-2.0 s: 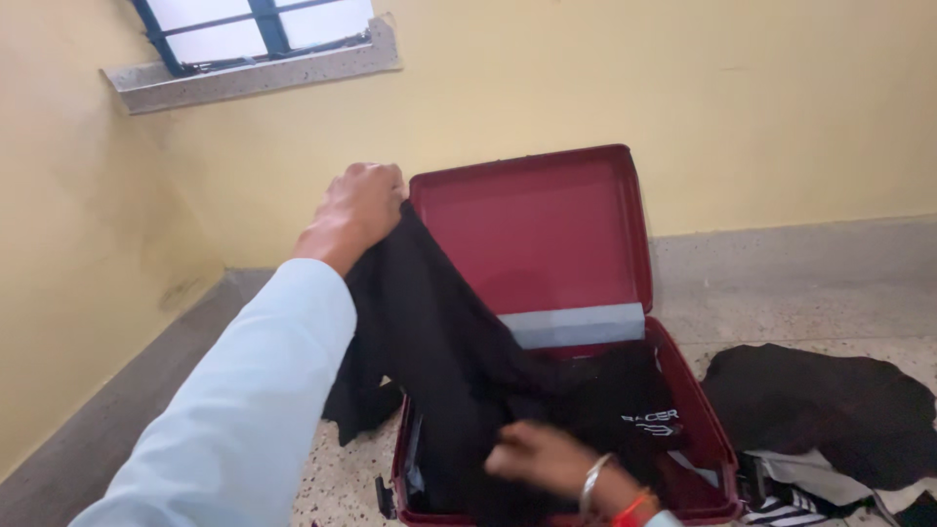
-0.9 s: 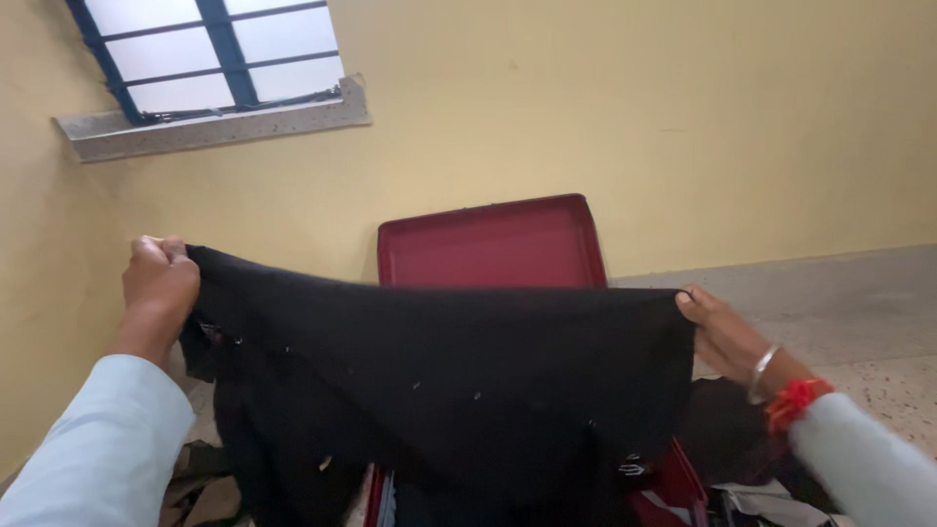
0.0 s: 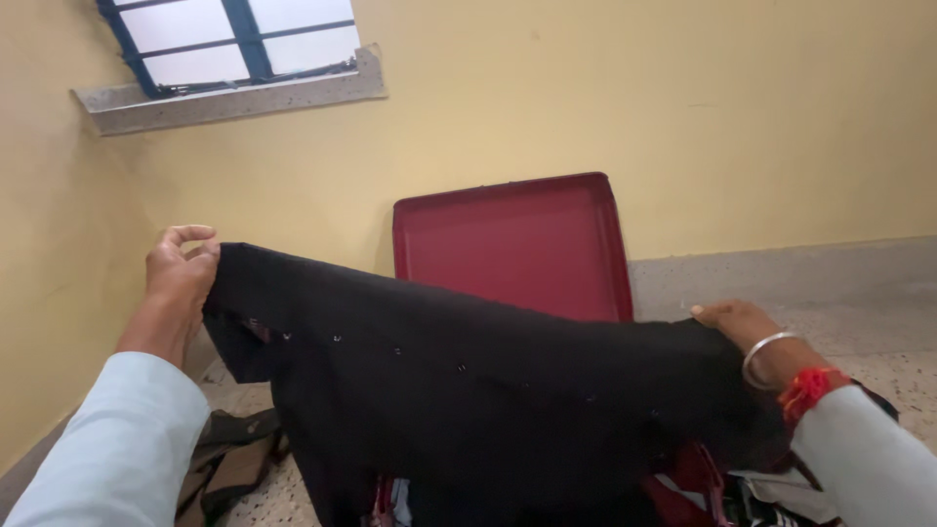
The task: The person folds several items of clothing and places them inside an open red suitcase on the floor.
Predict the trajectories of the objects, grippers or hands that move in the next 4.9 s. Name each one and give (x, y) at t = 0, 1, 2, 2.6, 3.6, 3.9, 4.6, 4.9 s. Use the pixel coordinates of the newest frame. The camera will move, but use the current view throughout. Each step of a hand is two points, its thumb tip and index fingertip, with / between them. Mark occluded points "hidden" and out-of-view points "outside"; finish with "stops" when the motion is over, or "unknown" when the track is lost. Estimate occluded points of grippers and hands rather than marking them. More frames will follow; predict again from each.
black button-up shirt: (476, 398) (478, 211) (529, 459) (527, 478) (515, 476) stops
left hand: (218, 245)/(212, 236) (222, 106)/(240, 101) outside/(320, 525) outside outside outside (356, 504)/(330, 504) (371, 517)/(379, 505)
right hand: (696, 311)/(695, 325) (783, 141)/(754, 122) (775, 476)/(768, 466) (747, 499)/(759, 496) (722, 478)/(736, 481) (726, 488)/(735, 471) (720, 488)/(734, 468) (720, 487)/(715, 472)

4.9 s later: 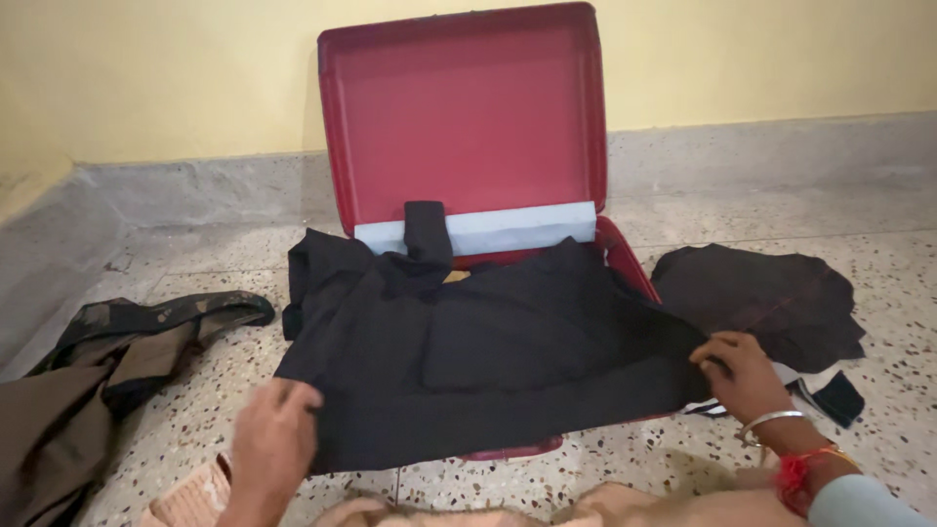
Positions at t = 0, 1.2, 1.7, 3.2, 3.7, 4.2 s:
black button-up shirt: (483, 363) (480, 361) (484, 359) (442, 341) (443, 342) (486, 349)
left hand: (310, 413)/(319, 399) (407, 396)/(403, 377) (474, 439)/(473, 404) (426, 419)/(403, 407) (425, 418)/(406, 404) (389, 401)/(375, 387)
right hand: (703, 366)/(700, 352) (660, 371)/(646, 352) (612, 417)/(604, 392) (445, 229)/(459, 237) (453, 173)/(470, 170) (649, 201)/(640, 213)

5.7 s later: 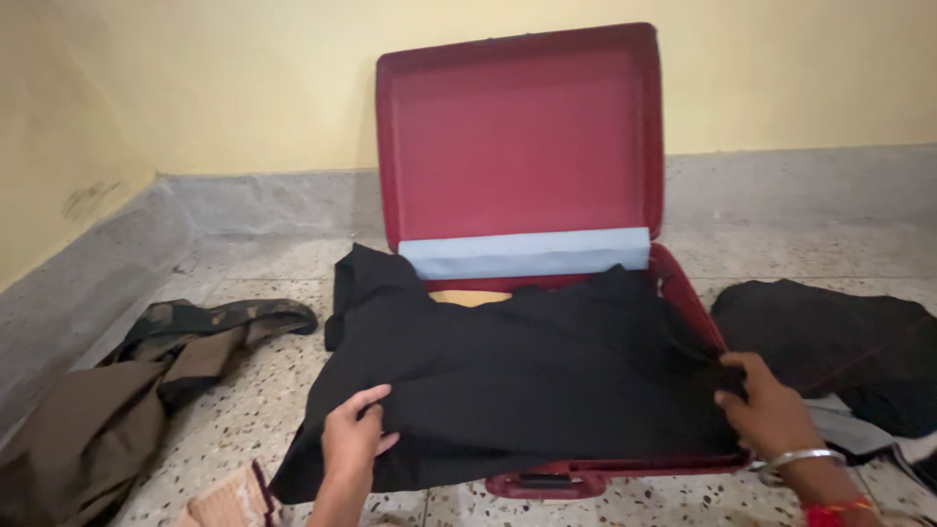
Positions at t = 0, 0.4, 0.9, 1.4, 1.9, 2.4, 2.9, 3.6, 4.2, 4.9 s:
left hand: (377, 406)/(385, 387) (391, 430)/(401, 424) (390, 432)/(376, 402) (380, 425)/(371, 399) (405, 437)/(372, 403) (470, 432)/(460, 389) (471, 434)/(448, 388) (440, 432)/(402, 396) (399, 423)/(345, 392) (310, 448)/(305, 465)
right hand: (718, 397)/(730, 357) (719, 404)/(704, 373) (728, 393)/(715, 364) (720, 402)/(711, 383) (716, 404)/(711, 380) (611, 435)/(610, 399) (651, 431)/(665, 398) (633, 433)/(641, 399) (638, 433)/(644, 399) (718, 412)/(761, 388)

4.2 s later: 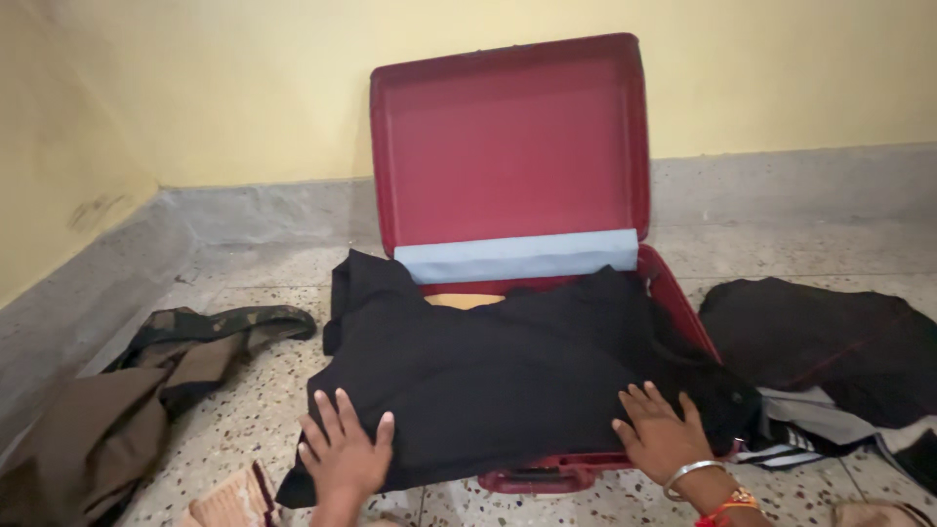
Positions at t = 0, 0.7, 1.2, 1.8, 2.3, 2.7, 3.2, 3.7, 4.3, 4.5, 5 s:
black button-up shirt: (512, 384) (500, 380) (507, 383) (507, 388) (522, 365) (517, 268) (499, 231) (484, 101) (528, 389) stops
left hand: (387, 421)/(335, 392) (301, 447)/(297, 465) (294, 450)/(279, 441) (299, 454)/(298, 471) (260, 373)/(262, 371) (120, 136)/(132, 132) (184, 82)/(203, 96) (132, 37)/(154, 38) (301, 459)/(312, 448) (297, 467)/(311, 457) (300, 475)/(307, 464)
right hand: (619, 426)/(625, 394) (694, 405)/(735, 381) (715, 370)/(741, 352) (722, 382)/(741, 391) (774, 322)/(788, 315) outside/(924, 92) (842, 63)/(831, 69) (886, 74)/(894, 59) (779, 398)/(779, 384) (778, 401)/(780, 382) (791, 400)/(793, 379)

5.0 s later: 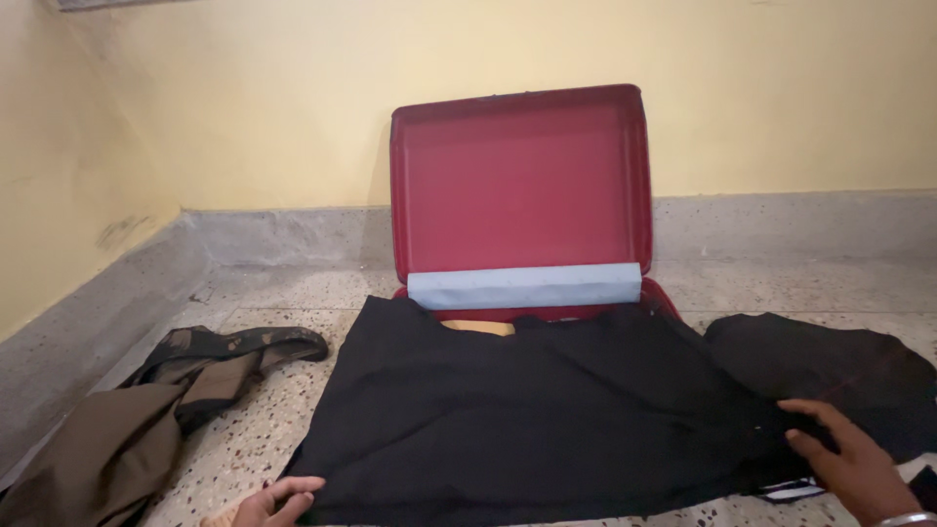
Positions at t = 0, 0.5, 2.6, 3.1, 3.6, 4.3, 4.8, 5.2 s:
black button-up shirt: (539, 422) (539, 427) (537, 407) (530, 411) (533, 377) (552, 405) (549, 402) (545, 416)
left hand: (310, 496)/(317, 486) (316, 507)/(321, 499) (345, 326)/(344, 328) (323, 357)/(315, 348) (362, 212)/(361, 194) (573, 474)/(565, 465) (503, 441)/(501, 429) (459, 402)/(439, 416)
right hand: (790, 435)/(792, 414) (796, 455)/(792, 435) unknown

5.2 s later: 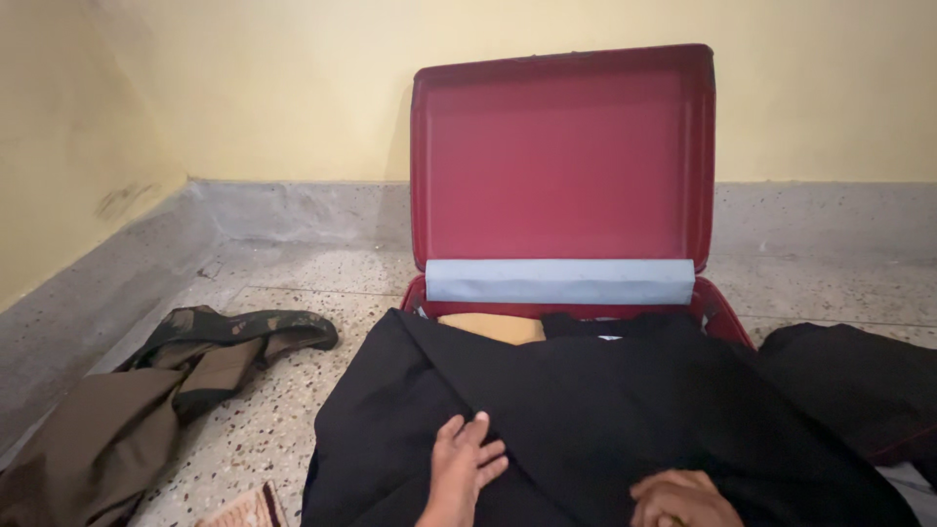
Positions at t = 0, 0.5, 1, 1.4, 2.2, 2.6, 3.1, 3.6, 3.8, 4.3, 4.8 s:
black button-up shirt: (578, 432) (578, 431) (573, 431) (579, 428) (581, 421) (569, 415) (560, 407) (557, 415) (555, 414) (552, 414) (554, 426)
left hand: (481, 411)/(457, 422) (498, 428)/(480, 432) (497, 435)/(477, 433) (485, 416)/(472, 422) (371, 328)/(382, 337) (369, 352)/(376, 354) (390, 359)/(389, 375) (372, 369)/(371, 393) (371, 379)/(367, 403) (402, 345)/(385, 329) (343, 377)/(335, 374)
right hand: (645, 505)/(647, 517) (629, 491)/(642, 450) (633, 507)/(652, 497) (672, 474)/(679, 463) (749, 488)/(749, 469) (767, 388)/(765, 381) (719, 313)/(717, 300) (697, 326)/(689, 315) (699, 310)/(694, 298) (655, 360)/(642, 336) (765, 407)/(806, 387)

